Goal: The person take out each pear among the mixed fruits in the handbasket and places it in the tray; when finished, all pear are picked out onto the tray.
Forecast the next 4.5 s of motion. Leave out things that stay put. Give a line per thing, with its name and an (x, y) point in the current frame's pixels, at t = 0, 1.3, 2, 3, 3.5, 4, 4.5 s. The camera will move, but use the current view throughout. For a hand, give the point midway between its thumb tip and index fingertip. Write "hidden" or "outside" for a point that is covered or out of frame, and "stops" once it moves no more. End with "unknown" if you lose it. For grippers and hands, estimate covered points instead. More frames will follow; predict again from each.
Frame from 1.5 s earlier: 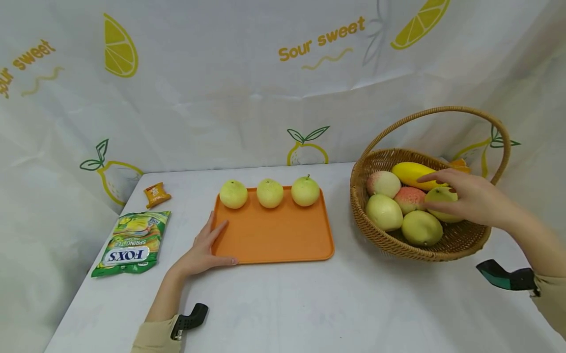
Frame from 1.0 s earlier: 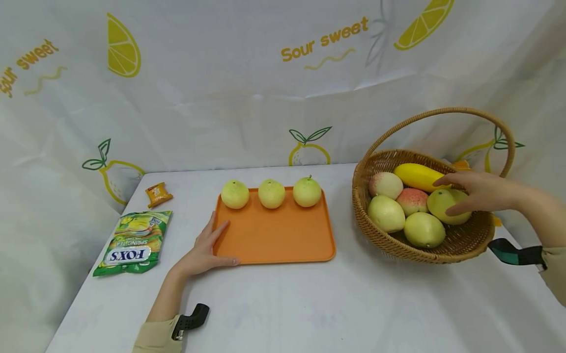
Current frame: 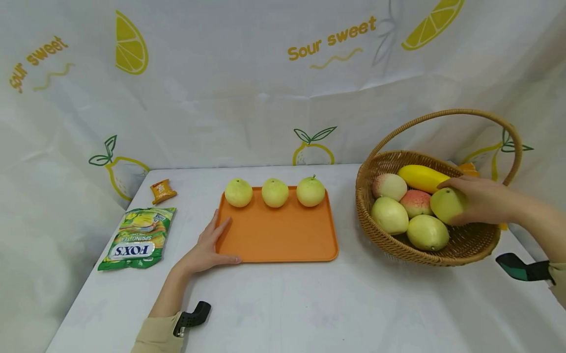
yellow-green pear: (449, 205) (400, 204) (369, 206) (318, 230) (296, 235) (280, 235) (262, 237)
right hand: (450, 207) (411, 198) (375, 201) (322, 226) (299, 232) (282, 234) (265, 236)

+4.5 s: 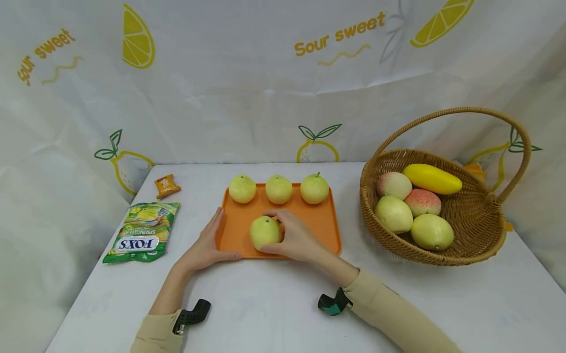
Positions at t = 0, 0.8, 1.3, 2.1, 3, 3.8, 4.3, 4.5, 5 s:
yellow-green pear: (265, 233) (243, 229) (236, 228) stops
right hand: (268, 232) (246, 228) (239, 227) (242, 227) (275, 239) (305, 237) (326, 228) (339, 217) (365, 204)

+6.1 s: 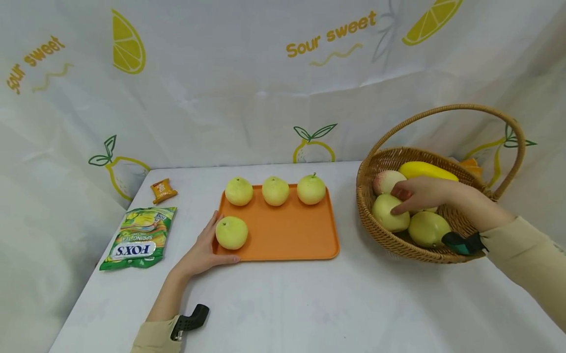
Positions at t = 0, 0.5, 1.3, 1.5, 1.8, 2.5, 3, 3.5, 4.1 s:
pale yellow-green pear: (391, 213) (388, 214) (385, 212) (386, 208) (388, 205) (389, 191) (376, 190) (352, 202) (328, 218)
right hand: (399, 206) (391, 214) (389, 217) (388, 213) (388, 208) (387, 193) (376, 188) (351, 200) (328, 216)

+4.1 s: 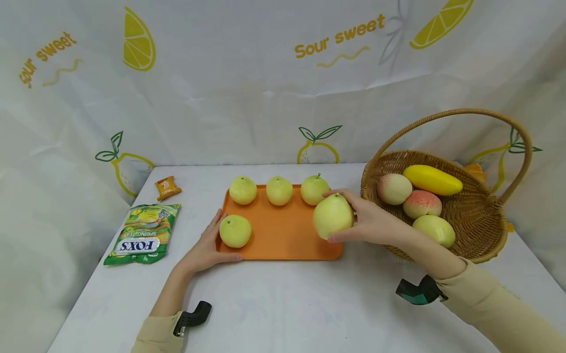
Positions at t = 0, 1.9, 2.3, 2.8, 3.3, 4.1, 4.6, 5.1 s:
pale yellow-green pear: (333, 218) (287, 230) (279, 231) stops
right hand: (333, 216) (288, 231) (281, 230) (277, 233) (283, 231) (284, 232) (303, 228) (328, 230)

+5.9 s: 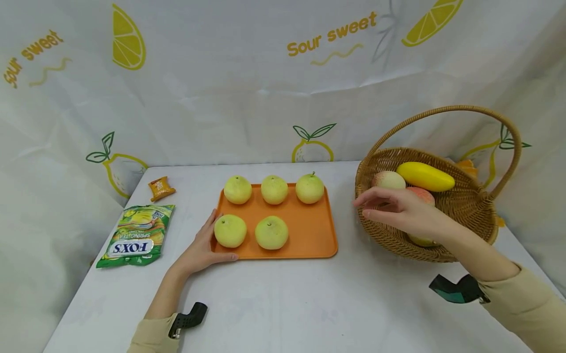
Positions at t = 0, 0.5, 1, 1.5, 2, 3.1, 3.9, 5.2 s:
yellow-green pear: (424, 232) (424, 232) (424, 232) (419, 230) (410, 228) (397, 210) (386, 187) (326, 219)
right hand: (368, 211) (397, 209) (422, 217) (427, 229) (416, 231) (403, 209) (397, 182) (334, 216)

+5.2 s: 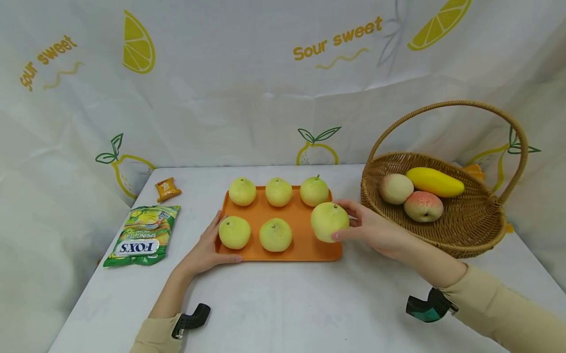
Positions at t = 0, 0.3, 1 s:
yellow-green pear: (330, 223) (324, 232) (318, 235)
right hand: (338, 220) (332, 229) (325, 233)

